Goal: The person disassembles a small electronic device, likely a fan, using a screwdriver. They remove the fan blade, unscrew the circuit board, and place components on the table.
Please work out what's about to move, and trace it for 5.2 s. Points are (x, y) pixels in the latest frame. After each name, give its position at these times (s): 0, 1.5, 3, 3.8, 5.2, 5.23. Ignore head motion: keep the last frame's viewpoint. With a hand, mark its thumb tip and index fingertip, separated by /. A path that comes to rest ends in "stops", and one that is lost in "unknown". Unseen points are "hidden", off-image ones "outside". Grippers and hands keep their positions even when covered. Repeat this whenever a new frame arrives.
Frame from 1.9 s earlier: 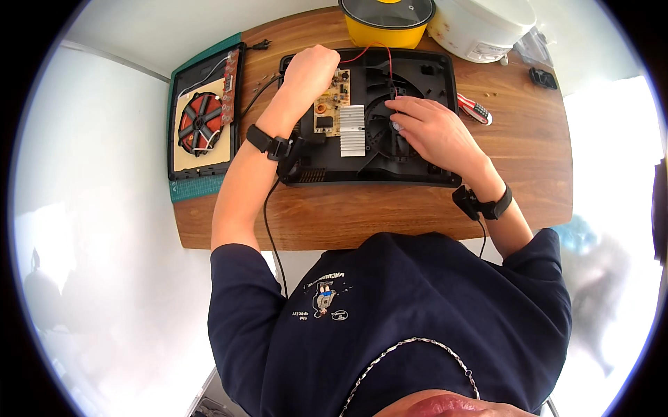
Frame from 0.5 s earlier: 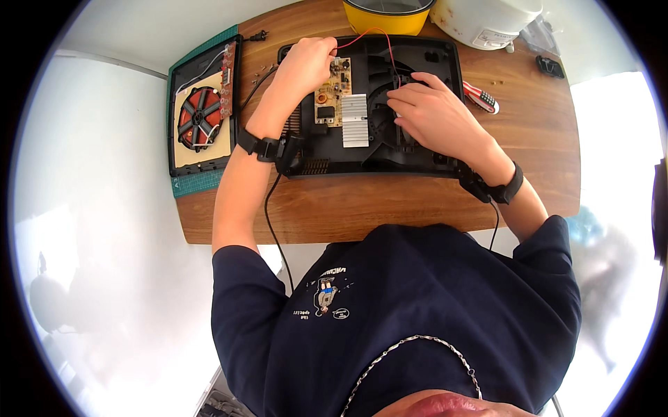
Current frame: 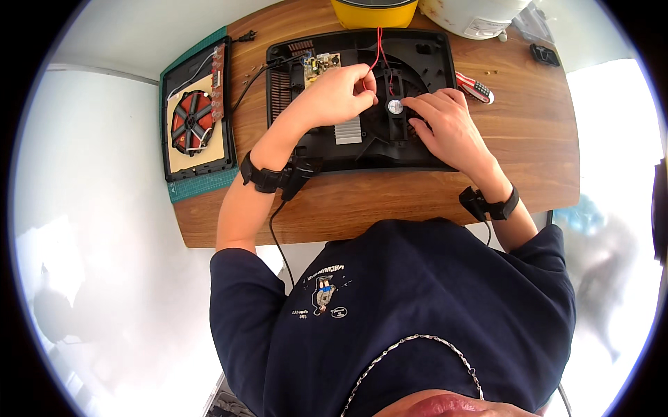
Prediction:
black cooling fan with red wire: (395, 107) (397, 105) (379, 81) (399, 73) (356, 54) (357, 54)
left hand: (369, 96)/(367, 94) (382, 108)/(383, 90) (380, 79)/(363, 62) (394, 53)/(382, 51) (357, 41)/(341, 28) (355, 41)/(340, 28)
right hand: (418, 121)/(410, 104) (414, 116)/(405, 91) (400, 114)/(382, 95) (401, 97)/(404, 61) (397, 101)/(388, 91) (397, 102)/(387, 91)

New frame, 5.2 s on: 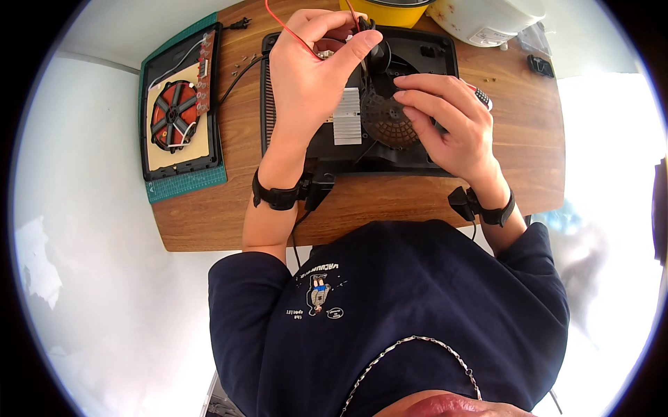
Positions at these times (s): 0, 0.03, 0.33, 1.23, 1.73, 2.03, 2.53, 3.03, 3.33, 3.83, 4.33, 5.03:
black cooling fan with red wire: (373, 52) (373, 52) (373, 59) (369, 63) (369, 62) (370, 62) (369, 65) (360, 59) (335, 52) (247, 6) (281, 7) (286, 8)
left hand: (376, 39)/(358, 23) (374, 39)/(357, 22) (367, 39)/(354, 23) (367, 42)/(354, 25) (369, 41)/(356, 25) (370, 41)/(356, 26) (376, 43)/(359, 29) (363, 37)/(349, 24) (318, 23)/(315, 13) outside outside outside
right hand: (409, 106)/(405, 95) (409, 106)/(404, 95) (402, 133)/(407, 126) (394, 129)/(395, 91) (395, 126)/(395, 91) (394, 130)/(397, 86) (396, 120)/(397, 81) (420, 95)/(417, 97) (432, 96)/(429, 98) (469, 86)/(463, 87) (462, 99)/(462, 101) (465, 99)/(467, 101)

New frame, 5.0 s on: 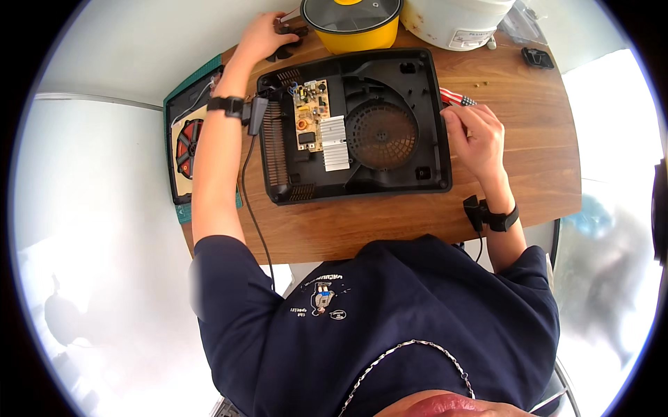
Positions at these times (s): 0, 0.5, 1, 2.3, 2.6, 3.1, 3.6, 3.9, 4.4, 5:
red, white and black screwdriver: (458, 99) (458, 99) (460, 103) (317, 127) (322, 130) (326, 129) (328, 130) (327, 132) (325, 135) (314, 141)
left hand: (289, 33)/(279, 16) (298, 105)/(291, 83) (340, 164)/(333, 116) (346, 164)/(335, 120) (343, 162)/(334, 118) (344, 163)/(332, 120) (342, 163)/(330, 119) (342, 163)/(329, 120) (340, 163)/(332, 117) (345, 163)/(332, 124)
right hand: (446, 111)/(449, 112) (470, 107)/(476, 93) (466, 109)/(471, 91) (342, 108)/(352, 67) (340, 109)/(341, 72) (338, 112)/(339, 74) (337, 114)/(337, 76) (337, 115)/(336, 78) (338, 115)/(338, 79) (334, 122)/(321, 89)

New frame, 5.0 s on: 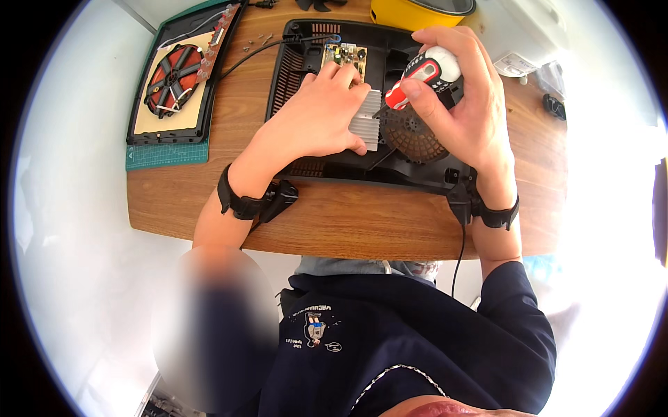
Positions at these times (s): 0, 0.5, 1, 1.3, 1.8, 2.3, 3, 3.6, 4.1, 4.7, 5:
red, white and black screwdriver: (423, 78) (407, 87) (415, 79) (409, 73) (410, 72) (414, 77) (413, 72) (412, 66) (415, 74) (424, 67) (420, 69)
right hand: (408, 80)/(420, 33) (395, 103)/(410, 40) (399, 94)/(413, 43) (405, 87)/(411, 44) (406, 83)/(421, 28) (414, 82)/(421, 35) (407, 89)/(423, 36) (408, 83)/(430, 16) (408, 87)/(426, 24) (404, 82)/(424, 27) (401, 89)/(423, 23)

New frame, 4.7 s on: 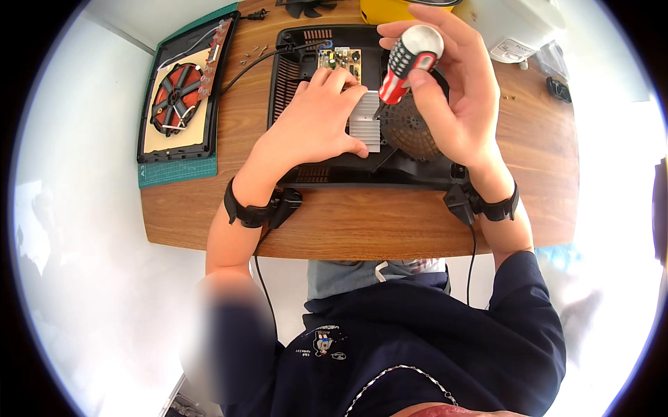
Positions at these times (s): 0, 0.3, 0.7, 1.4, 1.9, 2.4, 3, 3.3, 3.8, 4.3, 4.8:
red, white and black screwdriver: (409, 63) (403, 66) (401, 67) (468, 48) (503, 54) (529, 78) (527, 82) (500, 81) (417, 79) (398, 75) (396, 75)
left hand: (361, 149)/(361, 91) (361, 151)/(362, 92) (358, 126)/(370, 97) (366, 115)/(373, 117) (358, 109)/(363, 111) (353, 110)/(357, 111) (351, 109)/(352, 106) (350, 111)/(350, 108) (355, 116)/(356, 107) stops
right hand: (390, 81)/(403, 22) (388, 89)/(400, 18) (395, 81)/(402, 13) (469, 61)/outside (516, 48)/outside unknown

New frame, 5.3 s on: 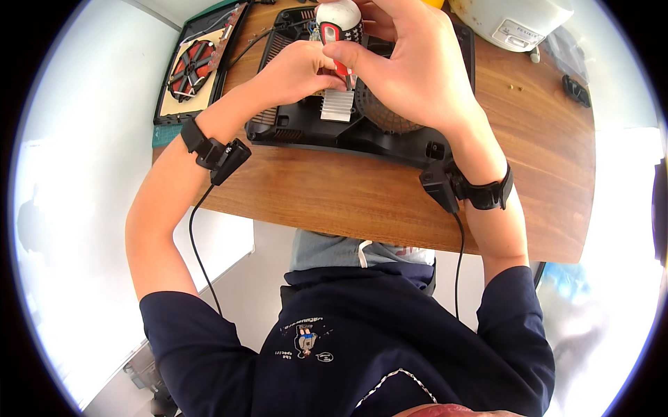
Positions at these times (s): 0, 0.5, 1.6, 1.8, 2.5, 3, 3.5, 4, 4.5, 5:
red, white and black screwdriver: (338, 36) (346, 68) (360, 50) (374, 42) (383, 50) (384, 49) (396, 41) (390, 41) (409, 37) (415, 18)
left hand: (340, 88)/(346, 81) (341, 82)/(342, 76) (340, 86)/(347, 85) (342, 85)/(343, 84) (336, 81)/(347, 80) (336, 82)/(343, 79) (337, 82)/(342, 77) (343, 85)/(353, 82) (348, 85)/(346, 80) (322, 26)/(322, 21)
right hand: (337, 41)/outside (347, 42)/outside (363, 21)/outside (370, 2)/outside (381, 3)/outside outside outside (388, 2)/outside outside outside

